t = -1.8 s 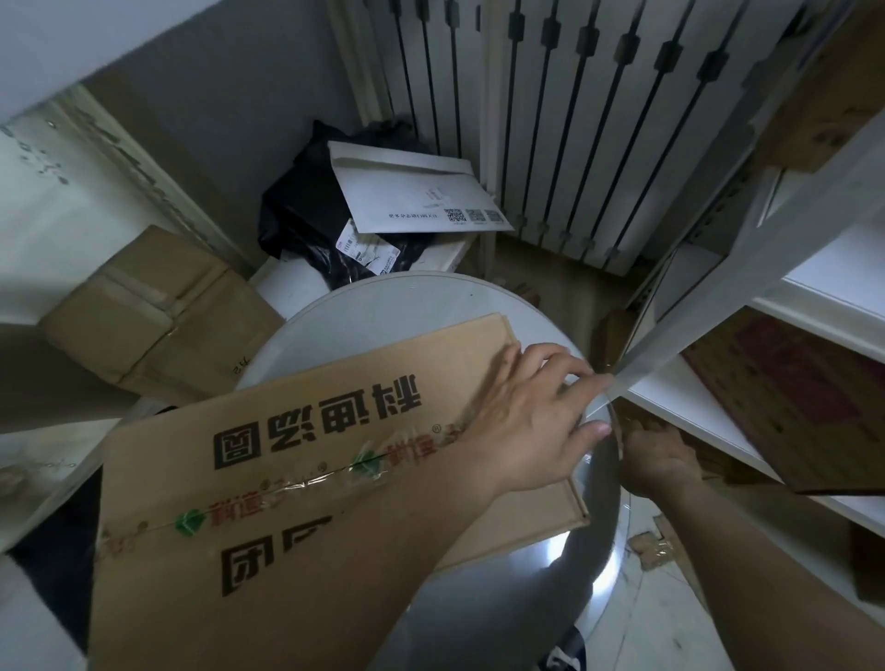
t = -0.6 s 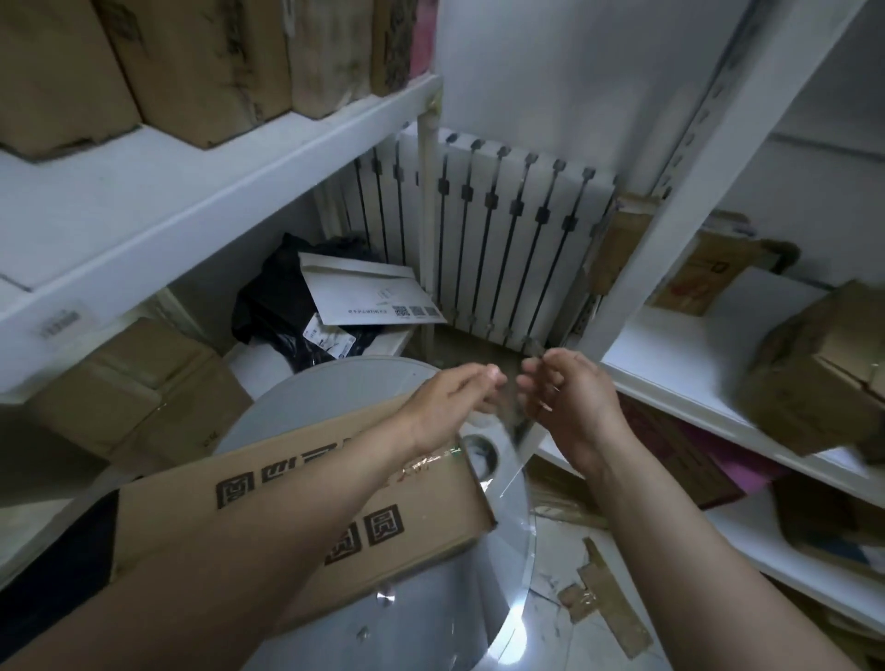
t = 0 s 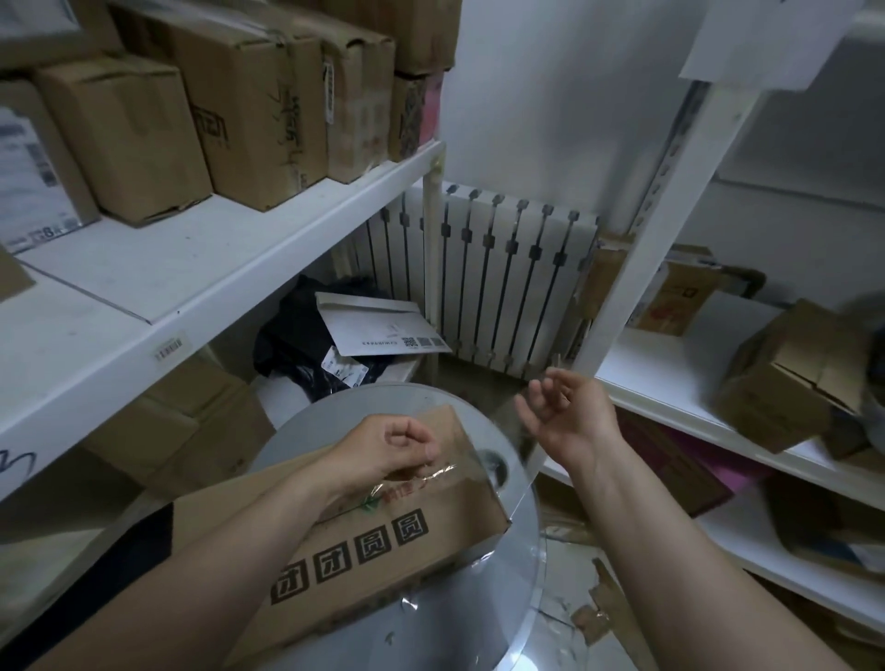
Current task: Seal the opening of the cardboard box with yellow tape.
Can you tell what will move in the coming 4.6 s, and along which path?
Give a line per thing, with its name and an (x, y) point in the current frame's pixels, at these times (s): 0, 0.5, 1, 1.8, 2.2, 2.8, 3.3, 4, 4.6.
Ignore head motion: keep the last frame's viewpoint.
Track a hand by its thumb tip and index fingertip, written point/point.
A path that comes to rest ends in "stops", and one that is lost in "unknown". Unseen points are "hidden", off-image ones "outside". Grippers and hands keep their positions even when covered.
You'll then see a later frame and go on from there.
clear tape strip: (495, 415) (479, 405) (504, 392) (470, 384) (476, 405) (480, 436) (474, 436) (475, 448) (469, 453)
left hand: (440, 454)/(437, 449) (462, 448)/(479, 374) (454, 443)/(457, 444) (392, 411)/(383, 421) (401, 407)/(388, 408) (413, 441)/(404, 395) (410, 414)/(405, 407) (426, 393)/(422, 389) (438, 390)/(442, 384)
right hand: (545, 374)/(539, 371) (510, 370)/(504, 365) (556, 344)/(552, 336) (543, 362)/(540, 353) (580, 404)/(570, 410) (554, 447)/(567, 451) (539, 461)/(546, 462) (522, 499)/(531, 505) (498, 520)/(495, 526)

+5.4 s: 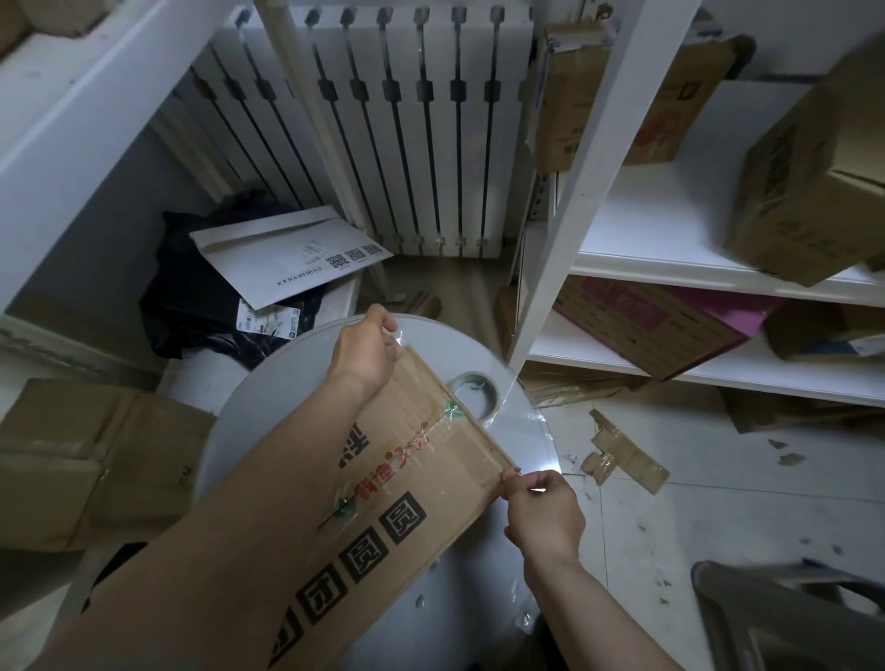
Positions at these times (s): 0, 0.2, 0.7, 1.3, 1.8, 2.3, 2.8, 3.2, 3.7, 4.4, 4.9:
cardboard box with black Chinese print: (339, 519) (339, 519) (339, 519) (339, 519) (339, 519) (339, 519) (339, 519) (339, 519) (293, 532) (333, 470) (325, 473)
left hand: (391, 343)/(392, 330) (394, 346)/(393, 333) (401, 349)/(393, 337) (360, 340)/(372, 326) (434, 410)/(442, 362) (441, 378)/(404, 331) (409, 374)/(391, 354) (367, 373)/(331, 348) (213, 472)/(217, 473) (252, 462)/(249, 445) (422, 507)/(424, 479)
right hand: (514, 466)/(514, 485) (516, 468)/(515, 485) (516, 472)/(515, 489) (539, 462)/(539, 497) (443, 504)/(468, 448) (484, 510)/(499, 469) (504, 560)/(515, 474) (490, 527)/(526, 464) (373, 551)/(385, 486) (387, 452)/(384, 428) (463, 495)/(463, 512)

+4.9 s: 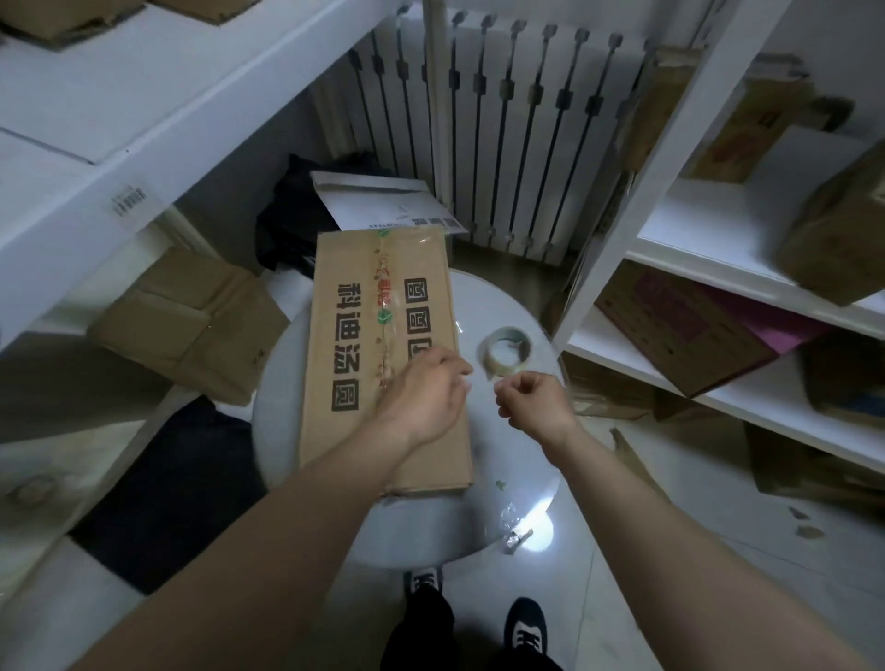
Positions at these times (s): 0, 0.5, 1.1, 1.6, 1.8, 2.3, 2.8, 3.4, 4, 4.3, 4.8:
clear tape strip with green mark: (521, 519) (521, 519) (518, 539) (518, 507) (515, 496) (521, 464) (530, 323) (511, 345) (464, 401) (449, 435) (415, 468)
left hand: (466, 377)/(470, 364) (511, 489)/(526, 471) (502, 509)/(527, 480) (509, 447)/(525, 411) (490, 369)/(486, 369) (492, 365)/(500, 379) (509, 385)/(504, 393) (434, 395)/(418, 417) (388, 421)/(343, 440) (369, 443)/(323, 467) (330, 461)/(282, 478)
right hand: (498, 385)/(495, 397) (544, 514)/(562, 500) (528, 540)/(540, 544) (533, 469)/(526, 458) (532, 443)/(526, 422) (498, 373)/(491, 351) (580, 294)/(594, 264) (578, 301)/(617, 274) (556, 372)/(551, 363) (536, 412)/(534, 400) (503, 453)/(513, 442)

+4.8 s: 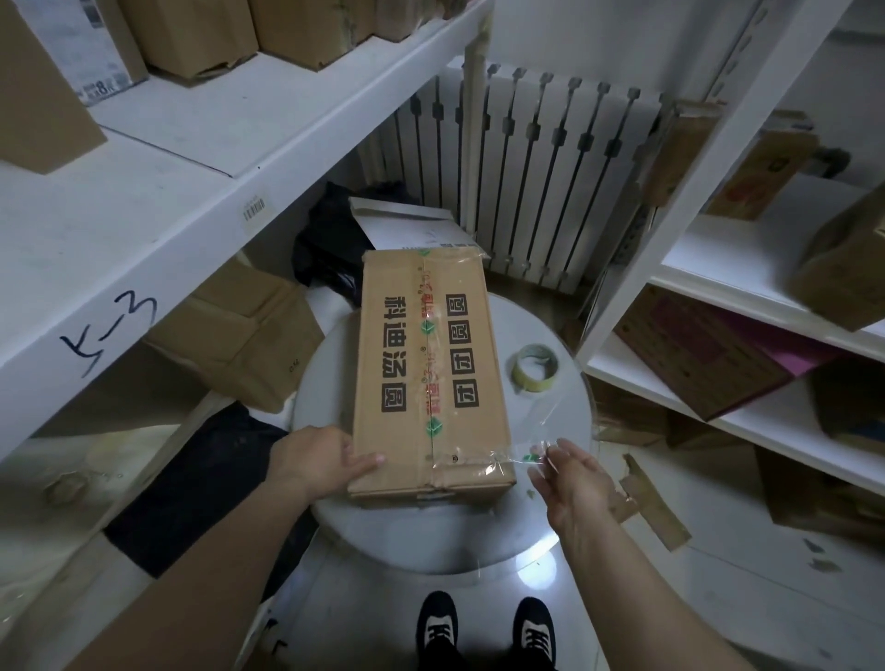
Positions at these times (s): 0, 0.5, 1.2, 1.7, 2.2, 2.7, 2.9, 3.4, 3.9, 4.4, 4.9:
cardboard box with black Chinese print: (429, 367) (429, 367) (429, 367) (429, 367) (429, 367) (429, 367) (437, 364) (440, 367) (440, 370) (425, 384) (415, 389)
clear tape strip with green mark: (463, 459) (458, 465) (454, 463) (446, 465) (447, 466) (452, 469) hidden hidden hidden hidden hidden
left hand: (385, 450)/(340, 464) (383, 455)/(338, 471) (385, 455)/(336, 466) (382, 457)/(335, 469) (387, 456)/(347, 473) (354, 445)/(352, 442) (378, 474)/(366, 446) (388, 462)/(398, 477) (402, 439)/(412, 445) (430, 439)/(349, 398) (419, 427)/(355, 388)
right hand: (545, 449)/(553, 441) (543, 457)/(550, 449) (534, 458)/(544, 451) (528, 461)/(534, 454) (531, 455)/(532, 454) (547, 433)/(560, 421) (506, 455)/(505, 436) (498, 471)/(522, 442) (494, 469)/(489, 463) (452, 477)/(458, 498) (458, 465)/(475, 451)

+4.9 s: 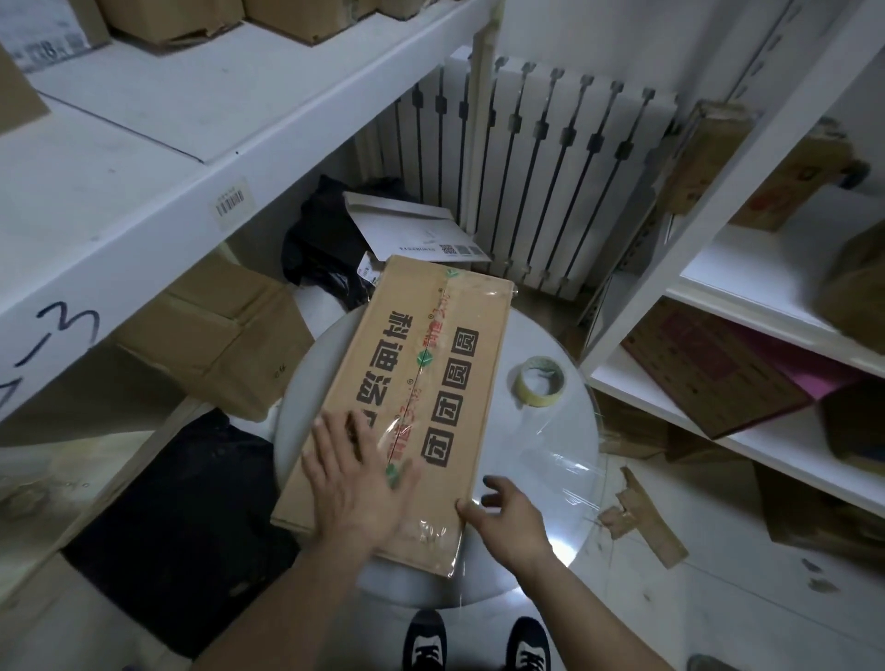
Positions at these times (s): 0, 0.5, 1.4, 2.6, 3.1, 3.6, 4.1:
cardboard box with black Chinese print: (412, 404) (365, 440) (445, 483) (472, 490) (472, 490) (460, 494) (453, 402)
roll of yellowish tape: (539, 382) (539, 382) (539, 382) (515, 369) (463, 318) stops
left hand: (417, 452)/(346, 405) (326, 428)/(304, 376) (418, 425)/(442, 392) (466, 350)/(456, 331) (428, 344)/(417, 329) (383, 400)/(310, 385) (361, 340)/(325, 325)
right hand: (460, 495)/(478, 477) (439, 500)/(448, 477) (486, 571)/(486, 593) (539, 380)/(532, 380) (500, 340)/(496, 327) (572, 423)/(597, 428) (560, 351)/(572, 336)

